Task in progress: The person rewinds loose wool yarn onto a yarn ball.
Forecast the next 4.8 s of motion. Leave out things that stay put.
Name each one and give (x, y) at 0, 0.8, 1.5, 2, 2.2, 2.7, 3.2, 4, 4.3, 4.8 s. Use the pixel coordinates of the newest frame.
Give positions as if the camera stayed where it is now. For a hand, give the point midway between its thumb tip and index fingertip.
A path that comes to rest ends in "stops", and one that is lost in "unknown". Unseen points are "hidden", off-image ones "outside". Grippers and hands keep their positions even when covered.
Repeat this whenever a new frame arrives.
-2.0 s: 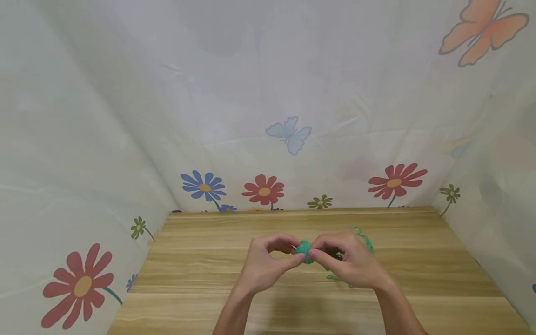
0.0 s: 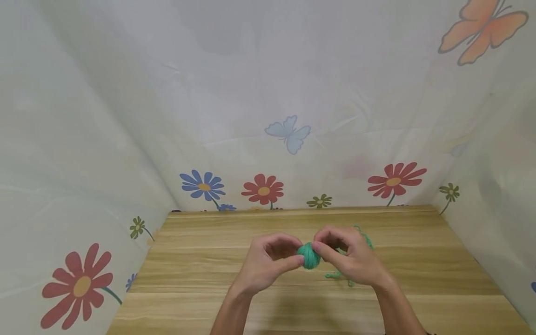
green yarn ball: (309, 256) (307, 245) (311, 248) (302, 236) (300, 234) (302, 242) (310, 254) (301, 239) (298, 235) (301, 240)
loose green yarn: (353, 258) (354, 259) (343, 271) (359, 248) (358, 246) (357, 246) (351, 260) (356, 250) stops
left hand: (307, 249) (311, 242) (314, 245) (304, 234) (301, 232) (303, 238) (308, 250) (303, 237) (299, 232) (300, 237)
right hand: (317, 245) (315, 236) (316, 235) (310, 251) (308, 258) (309, 258) (316, 240) (311, 250) (308, 260) (308, 263)

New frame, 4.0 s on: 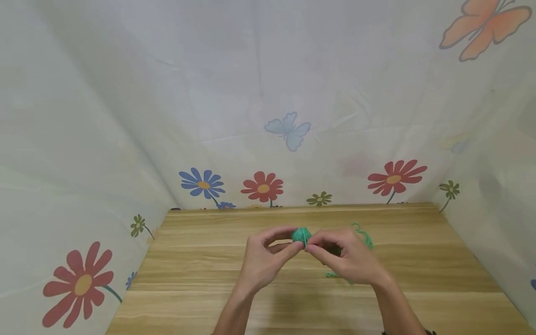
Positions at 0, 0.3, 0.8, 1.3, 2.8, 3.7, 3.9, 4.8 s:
green yarn ball: (301, 237) (299, 233) (302, 238) (310, 253) (294, 231) (313, 258) (312, 257) (299, 235)
loose green yarn: (357, 248) (358, 244) (358, 244) (354, 254) (358, 244) (343, 268) (341, 268) (357, 244)
left hand: (304, 235) (300, 231) (300, 235) (308, 249) (296, 229) (311, 254) (312, 253) (300, 233)
right hand: (312, 249) (309, 259) (308, 261) (315, 244) (309, 265) (318, 240) (322, 237) (308, 262)

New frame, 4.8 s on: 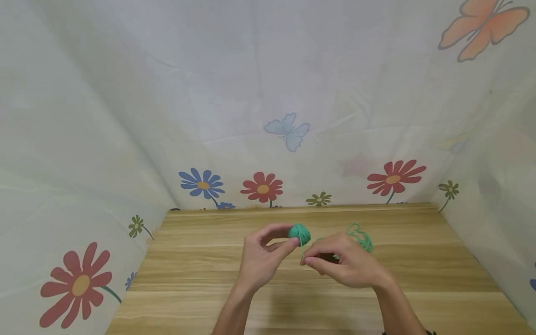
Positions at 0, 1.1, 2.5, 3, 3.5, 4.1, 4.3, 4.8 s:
green yarn ball: (299, 234) (312, 256) (300, 238) (310, 257) (309, 255) (298, 236) (295, 232) (297, 237)
loose green yarn: (358, 243) (353, 249) (357, 243) (358, 242) (340, 265) (351, 248) (355, 244) (354, 242)
left hand: (300, 233) (311, 252) (298, 234) (306, 251) (308, 249) (298, 233) (294, 229) (295, 233)
right hand: (308, 262) (317, 238) (309, 267) (312, 249) (322, 241) (313, 255) (311, 261) (309, 260)

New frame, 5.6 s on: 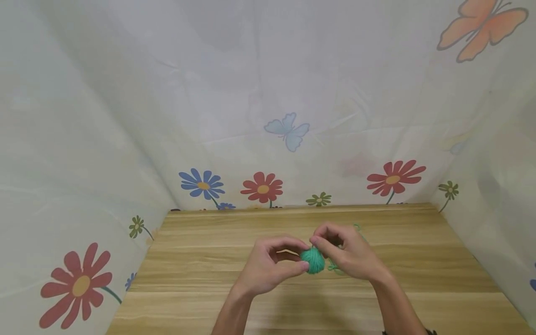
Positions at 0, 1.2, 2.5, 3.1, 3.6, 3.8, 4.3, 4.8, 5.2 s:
green yarn ball: (312, 260) (297, 234) (306, 252) (296, 235) (302, 241) (306, 247) (312, 258) (303, 243) (300, 236)
loose green yarn: (343, 258) (339, 277) (339, 276) (339, 280) stops
left hand: (310, 253) (296, 231) (307, 247) (296, 232) (300, 237) (303, 243) (309, 251) (303, 240) (298, 233)
right hand: (316, 242) (309, 264) (322, 242) (310, 261) (310, 270) (312, 256) (320, 239) (317, 248) (310, 260)

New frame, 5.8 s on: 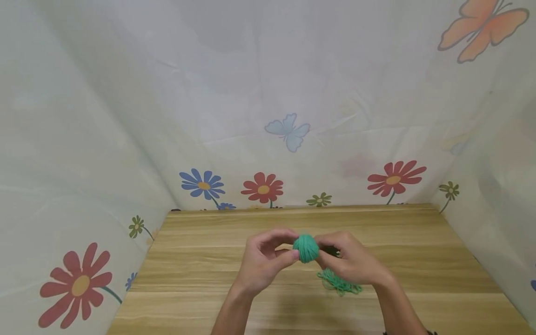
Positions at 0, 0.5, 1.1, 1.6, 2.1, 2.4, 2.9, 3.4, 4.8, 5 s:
green yarn ball: (306, 248) (312, 259) (307, 251) (296, 235) (302, 240) (306, 251) (313, 263) (306, 250) (303, 245) (309, 257)
left hand: (301, 243) (307, 252) (308, 247) (296, 231) (298, 236) (301, 245) (310, 254) (307, 244) (299, 239) (305, 249)
right hand: (314, 254) (317, 242) (321, 241) (314, 263) (308, 271) (312, 260) (319, 246) (321, 243) (309, 271) (312, 263)

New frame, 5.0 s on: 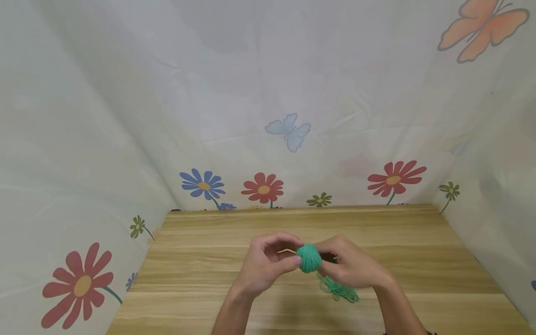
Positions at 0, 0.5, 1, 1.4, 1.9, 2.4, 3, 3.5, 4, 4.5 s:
green yarn ball: (308, 258) (313, 266) (304, 246) (305, 240) (305, 242) (303, 238) (301, 235) (308, 250) (313, 259) (313, 260)
left hand: (305, 249) (310, 256) (304, 241) (305, 237) (309, 241) (306, 236) (301, 233) (306, 245) (312, 255) (315, 256)
right hand: (312, 263) (319, 244) (318, 245) (317, 242) (319, 239) (314, 247) (304, 263) (314, 253) (325, 245) (330, 236)

